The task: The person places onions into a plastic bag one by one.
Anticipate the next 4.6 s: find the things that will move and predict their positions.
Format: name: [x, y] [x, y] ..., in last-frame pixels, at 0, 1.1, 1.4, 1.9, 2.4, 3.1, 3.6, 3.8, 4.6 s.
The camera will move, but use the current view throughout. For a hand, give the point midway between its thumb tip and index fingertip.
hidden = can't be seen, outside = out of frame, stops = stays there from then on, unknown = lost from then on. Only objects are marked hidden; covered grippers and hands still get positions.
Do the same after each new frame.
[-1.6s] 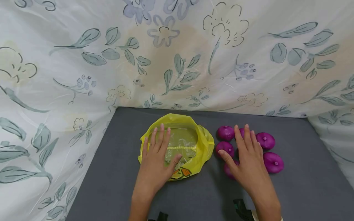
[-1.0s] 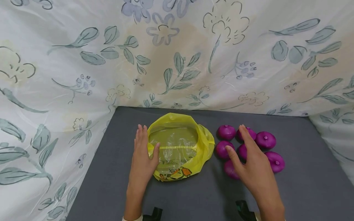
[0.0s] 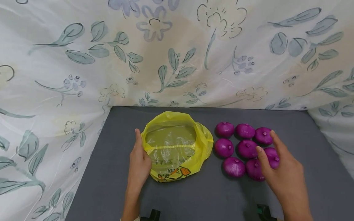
purple onion: [255, 169] [255, 169] [255, 169] [255, 169] [259, 171] [260, 159] [244, 156] [238, 153] [211, 145]
right hand: [268, 140] [269, 172] [264, 172] [261, 172] [265, 170] [265, 159] [247, 157] [240, 154] [215, 148]

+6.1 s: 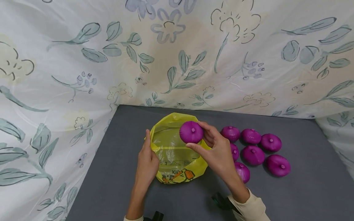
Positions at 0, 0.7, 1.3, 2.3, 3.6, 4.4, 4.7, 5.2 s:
purple onion: [191, 133] [182, 129] [175, 127] [168, 131] [163, 135] [162, 137] stops
right hand: [195, 135] [184, 131] [177, 128] [168, 132] [162, 134] [171, 128] [184, 118] [221, 109]

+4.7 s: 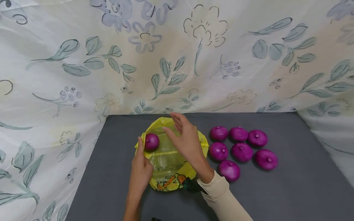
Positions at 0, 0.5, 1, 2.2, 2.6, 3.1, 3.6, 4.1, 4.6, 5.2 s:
right hand: [169, 121] [201, 109] [230, 105] [293, 139] [300, 151] [288, 153] [286, 157] [278, 157] [270, 158] [272, 158]

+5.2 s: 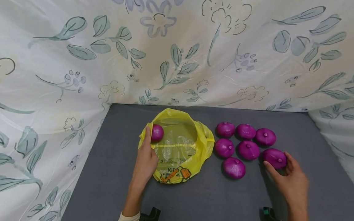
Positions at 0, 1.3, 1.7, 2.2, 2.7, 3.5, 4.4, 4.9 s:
purple onion: [274, 158] [276, 142] [265, 137] [256, 133] [239, 130] [215, 127] [201, 124] [193, 124]
right hand: [280, 157] [280, 141] [269, 136] [258, 133] [241, 130] [216, 127] [202, 124] [193, 124]

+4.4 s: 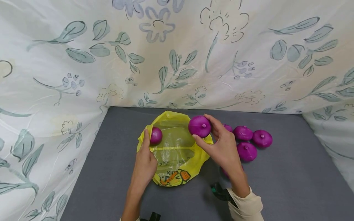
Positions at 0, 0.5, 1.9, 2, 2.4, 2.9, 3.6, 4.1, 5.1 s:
purple onion: [200, 126] [192, 126] [174, 128] [173, 128] [171, 130] [171, 131] [171, 133] [171, 134] [172, 138]
right hand: [200, 127] [192, 126] [174, 127] [172, 127] [171, 129] [171, 129] [172, 132] [171, 133] [174, 127]

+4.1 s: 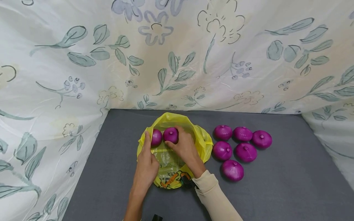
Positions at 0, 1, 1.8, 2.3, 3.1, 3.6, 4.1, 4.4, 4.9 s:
right hand: [171, 135] [173, 128] [208, 118] [230, 119] [268, 125] [280, 132] [276, 137] [271, 140] [267, 140]

